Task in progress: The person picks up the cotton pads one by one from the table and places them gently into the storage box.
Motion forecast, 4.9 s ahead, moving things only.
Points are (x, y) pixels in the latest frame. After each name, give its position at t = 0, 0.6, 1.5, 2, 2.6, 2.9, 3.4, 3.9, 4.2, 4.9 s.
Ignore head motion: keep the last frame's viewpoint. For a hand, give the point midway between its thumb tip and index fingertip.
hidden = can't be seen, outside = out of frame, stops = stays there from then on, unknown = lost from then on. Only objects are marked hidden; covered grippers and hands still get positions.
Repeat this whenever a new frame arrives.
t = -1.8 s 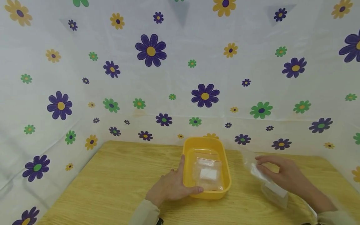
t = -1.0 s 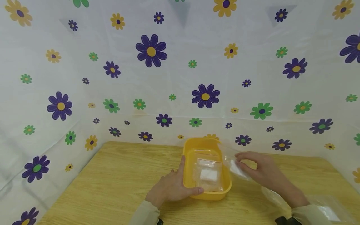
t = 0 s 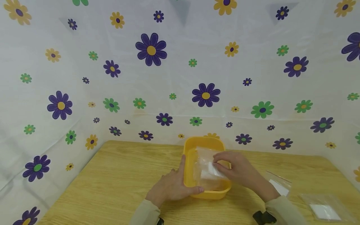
cotton pad in clear plastic bag: (211, 166) (206, 172) (206, 174) stops
right hand: (214, 163) (207, 169) (207, 168) (211, 162) (224, 161) (231, 162) (245, 167) (255, 172) (261, 173) (269, 179)

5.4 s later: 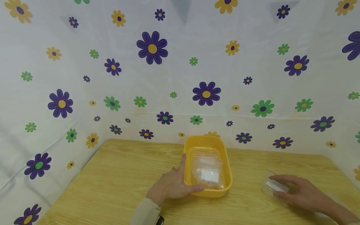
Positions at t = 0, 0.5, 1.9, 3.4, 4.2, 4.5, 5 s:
cotton pad in small zip bag: (276, 186) (274, 183) (271, 179) (238, 151) (218, 145) (213, 146) (207, 147)
right hand: (269, 183) (270, 189) (270, 182) (240, 154) (221, 150) (215, 150) (208, 153)

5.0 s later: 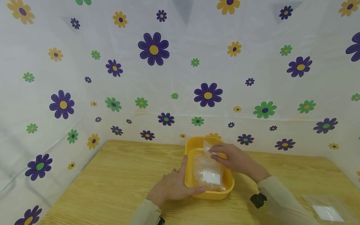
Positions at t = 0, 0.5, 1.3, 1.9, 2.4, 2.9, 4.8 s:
cotton pad in small zip bag: (209, 149) (208, 159) (211, 162) stops
right hand: (210, 154) (210, 157) (217, 156) (234, 161) (246, 166) (259, 168) (315, 195)

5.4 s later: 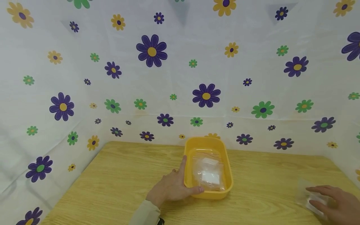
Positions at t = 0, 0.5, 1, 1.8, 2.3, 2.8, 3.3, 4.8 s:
cotton pad in clear plastic bag: (314, 200) (310, 196) (309, 195) (307, 193) (303, 190) (283, 176) (264, 165) (211, 166)
right hand: (302, 192) (298, 193) (301, 194) (299, 195) (299, 191) (282, 177) (264, 166) (218, 167)

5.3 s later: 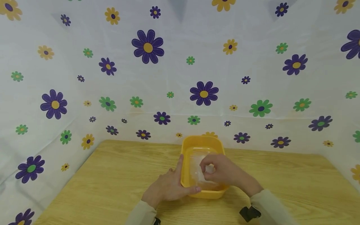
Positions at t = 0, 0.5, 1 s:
right hand: (204, 172) (198, 180) (198, 178)

